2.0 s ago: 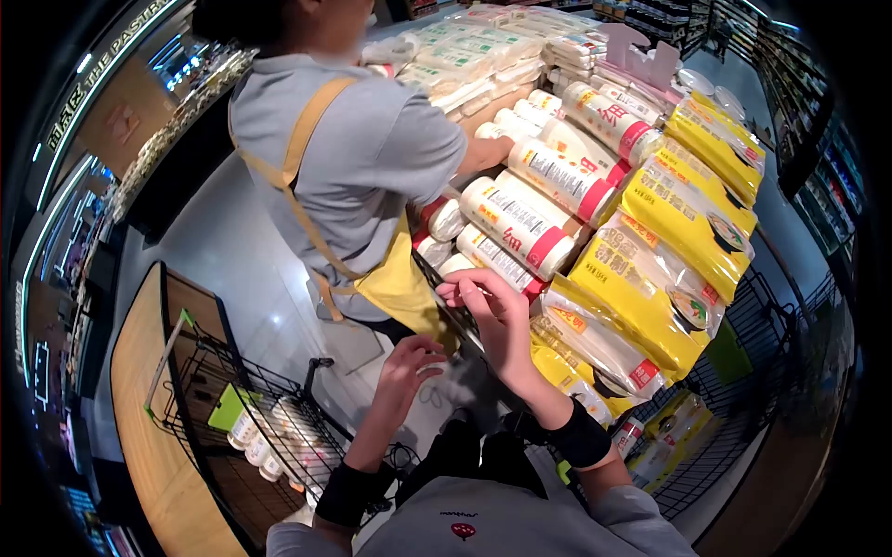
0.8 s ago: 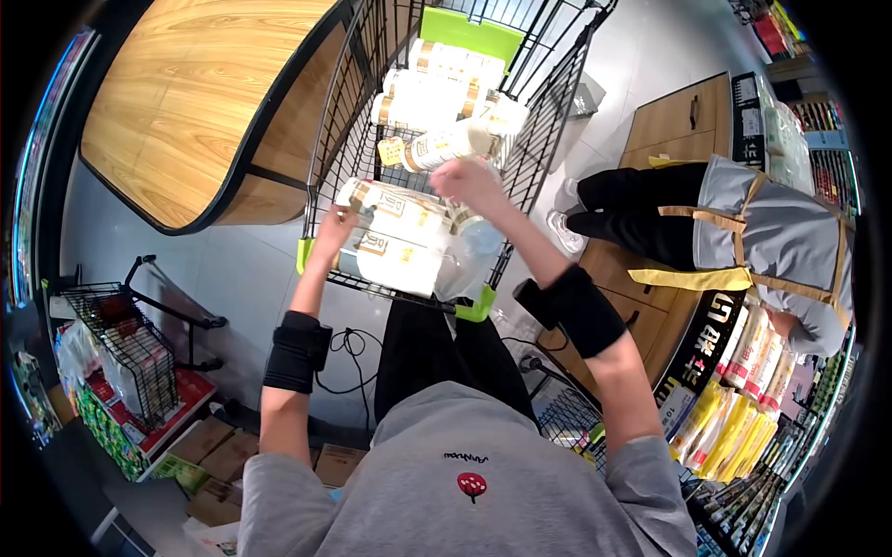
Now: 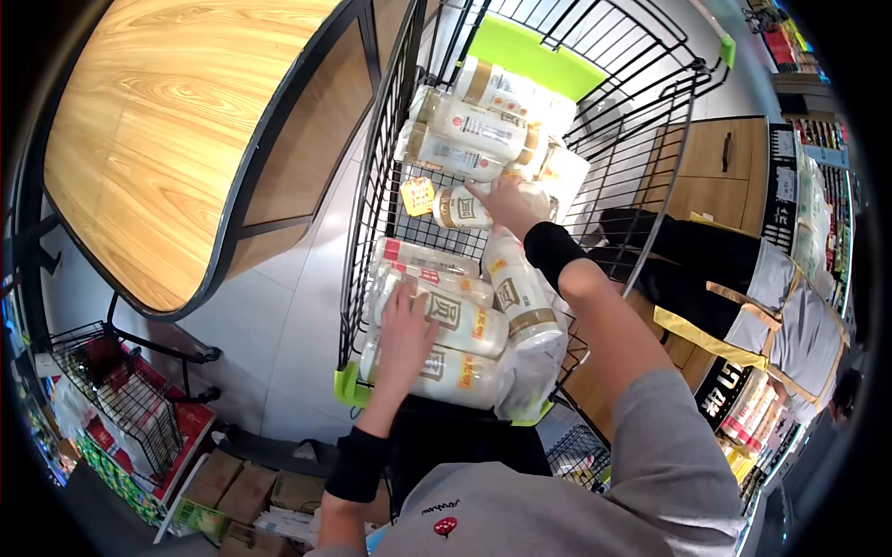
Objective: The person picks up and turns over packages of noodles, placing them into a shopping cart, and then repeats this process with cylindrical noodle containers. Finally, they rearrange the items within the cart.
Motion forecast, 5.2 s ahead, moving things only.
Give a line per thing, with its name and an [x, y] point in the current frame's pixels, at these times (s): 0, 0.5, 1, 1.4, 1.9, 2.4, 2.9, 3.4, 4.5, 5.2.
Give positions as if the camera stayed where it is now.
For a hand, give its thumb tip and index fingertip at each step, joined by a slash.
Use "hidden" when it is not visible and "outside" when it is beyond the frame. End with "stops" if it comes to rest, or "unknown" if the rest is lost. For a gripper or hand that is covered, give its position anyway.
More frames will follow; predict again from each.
gold-banded white noodle roll: [481, 207] [448, 198] [436, 197] [441, 202] stops
gold-banded white noodle roll: [443, 315] [443, 315] [438, 309] [442, 311] [467, 245] [463, 160] [500, 179] stops
gold-banded white noodle roll: [432, 373] [432, 373] [432, 373] [432, 373] [432, 373] [440, 330] [446, 328] [476, 203] [513, 132] [513, 132]
red-banded white noodle roll: [435, 283] [435, 283] [435, 283] [435, 283] [435, 283] [435, 283] [435, 283] [435, 283] [436, 297] [450, 329]
left hand: [432, 322]/[424, 293] [425, 332]/[429, 294] [408, 309]/[365, 281] [404, 286]/[378, 282] [412, 252]/[388, 248] [430, 331]/[415, 299] [395, 295]/[376, 309] [410, 307]/[395, 303] [399, 267]/[391, 276] [446, 360]/[435, 318]
right hand: [498, 229]/[471, 180] [465, 227]/[442, 178] [445, 226]/[436, 182] [427, 258]/[427, 212] [446, 274]/[438, 209] [438, 182]/[433, 135] [422, 350]/[409, 288] [454, 222]/[477, 145] [449, 324]/[444, 269] [490, 296]/[488, 287]

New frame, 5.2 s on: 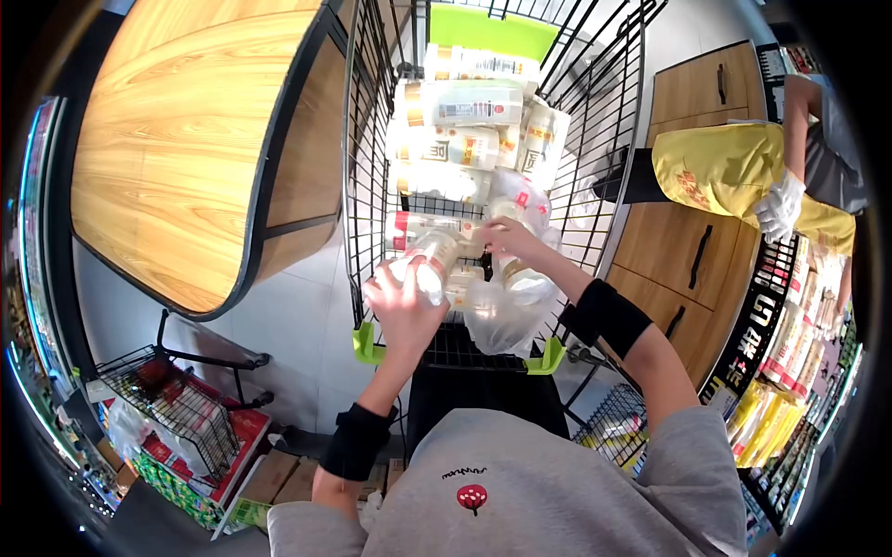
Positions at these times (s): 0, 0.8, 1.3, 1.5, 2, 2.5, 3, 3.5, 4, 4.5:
red-banded white noodle roll: [426, 265] [553, 474] [576, 526] [544, 420] [510, 401] [516, 452] [564, 490] [629, 556] outside [665, 503]
left hand: [435, 298]/[415, 259] [489, 491]/[422, 405] [327, 392]/[375, 266] [315, 345]/[354, 269] [274, 356]/[335, 281] [228, 391]/[307, 316] [291, 475]/[372, 399] outside/[429, 543] outside [597, 501]/[584, 440]
right hand: [476, 242]/[480, 238] [571, 309]/[477, 316] [660, 463]/[538, 447] [713, 297]/[625, 271] [718, 254]/[633, 203] [715, 284]/[605, 279] [711, 344]/[628, 320] [778, 410]/[703, 390] [764, 492]/[706, 460] [709, 468]/[697, 440]

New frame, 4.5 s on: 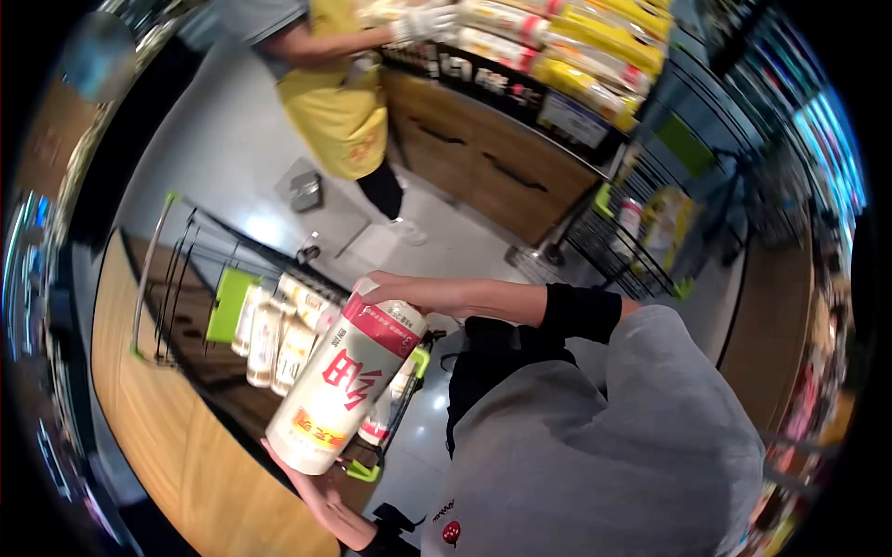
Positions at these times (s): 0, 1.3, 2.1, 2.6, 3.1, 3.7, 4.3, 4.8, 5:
red-banded white noodle roll: [346, 384] [615, 198] hidden hidden hidden hidden hidden hidden hidden
red-banded white noodle roll: [349, 391] [349, 391] [349, 391] [349, 391] [349, 391] [349, 394] [297, 426] [256, 448] [256, 426]
left hand: [265, 448]/[289, 424] [601, 209]/[607, 211] [632, 169]/[630, 178] [342, 429]/[350, 426] [345, 408]/[357, 424] [336, 399]/[359, 413] [289, 410]/[294, 439] [230, 471]/[238, 444] [218, 450]/[226, 429]
right hand: [368, 294]/[361, 301] [622, 166]/[623, 171] [616, 188]/[618, 193] [342, 391]/[343, 388] [348, 409]/[352, 403] [347, 397]/[338, 391] [309, 409]/[290, 402] [242, 430]/[254, 432] [249, 406]/[261, 413]

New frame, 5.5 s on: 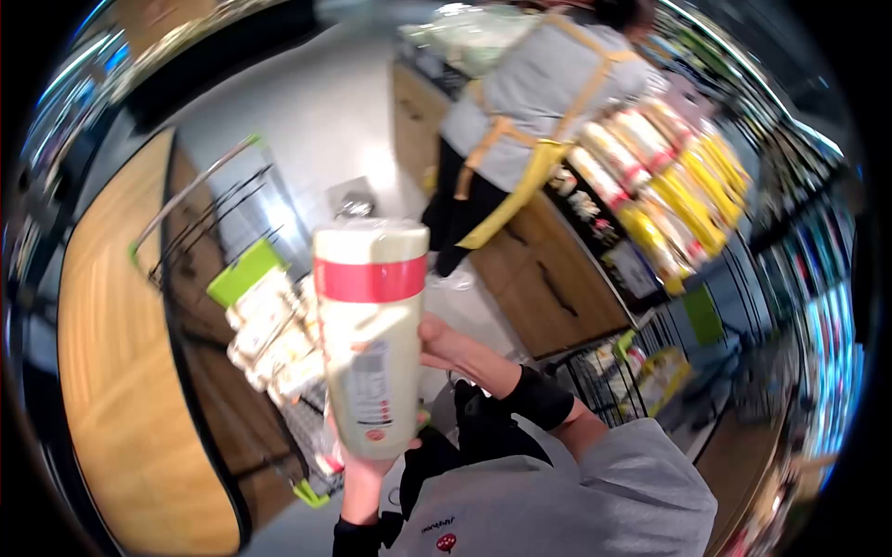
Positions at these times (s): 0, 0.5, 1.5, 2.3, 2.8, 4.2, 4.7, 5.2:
red-banded white noodle roll: [372, 334] [615, 343] [689, 412] [688, 383] [699, 368] [656, 341] [673, 329] hidden
left hand: [339, 403]/[387, 385] [497, 368]/[489, 329] [612, 466]/[560, 415] [590, 462]/[491, 381] [613, 445]/[523, 368] [637, 365]/[630, 365] [673, 316]/[667, 323] [326, 414]/[327, 415]
right hand: [413, 321]/[365, 310] [694, 326]/[652, 269] [700, 379]/[677, 292] [694, 379]/[690, 288] [711, 371]/[696, 284] [642, 337]/[650, 339] [645, 342]/[648, 345] [476, 366]/[474, 364]

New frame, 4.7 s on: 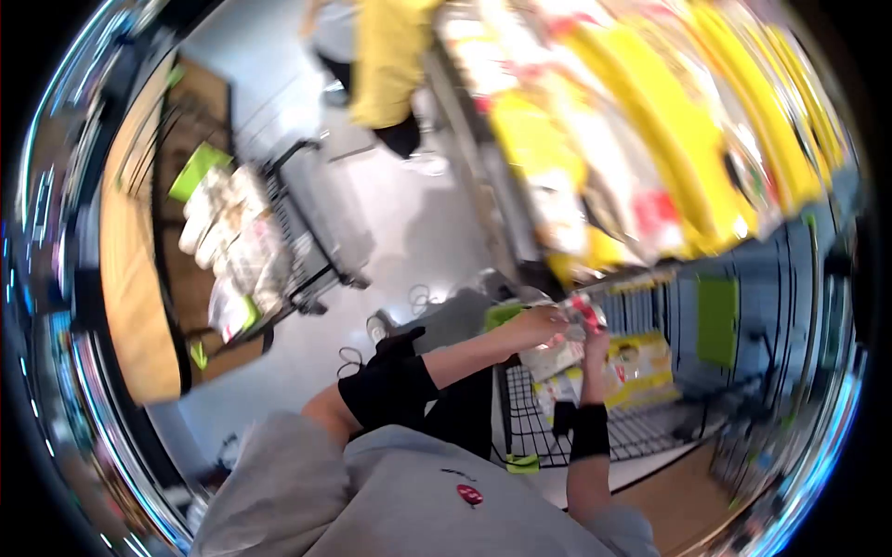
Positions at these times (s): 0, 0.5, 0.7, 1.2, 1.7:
gold-banded noodle roll in a clear plastic bag: [262, 262] [262, 262] [264, 267] [276, 260] [285, 261]
left hand: [566, 328]/[563, 330] [182, 300]/[190, 299] [216, 307]/[215, 316] [223, 312]/[225, 313] [210, 294]/[210, 294]
right hand: [581, 322]/[592, 328] [240, 287]/[245, 285] [194, 311]/[198, 308] [212, 310]/[220, 309] [220, 299]/[236, 284]

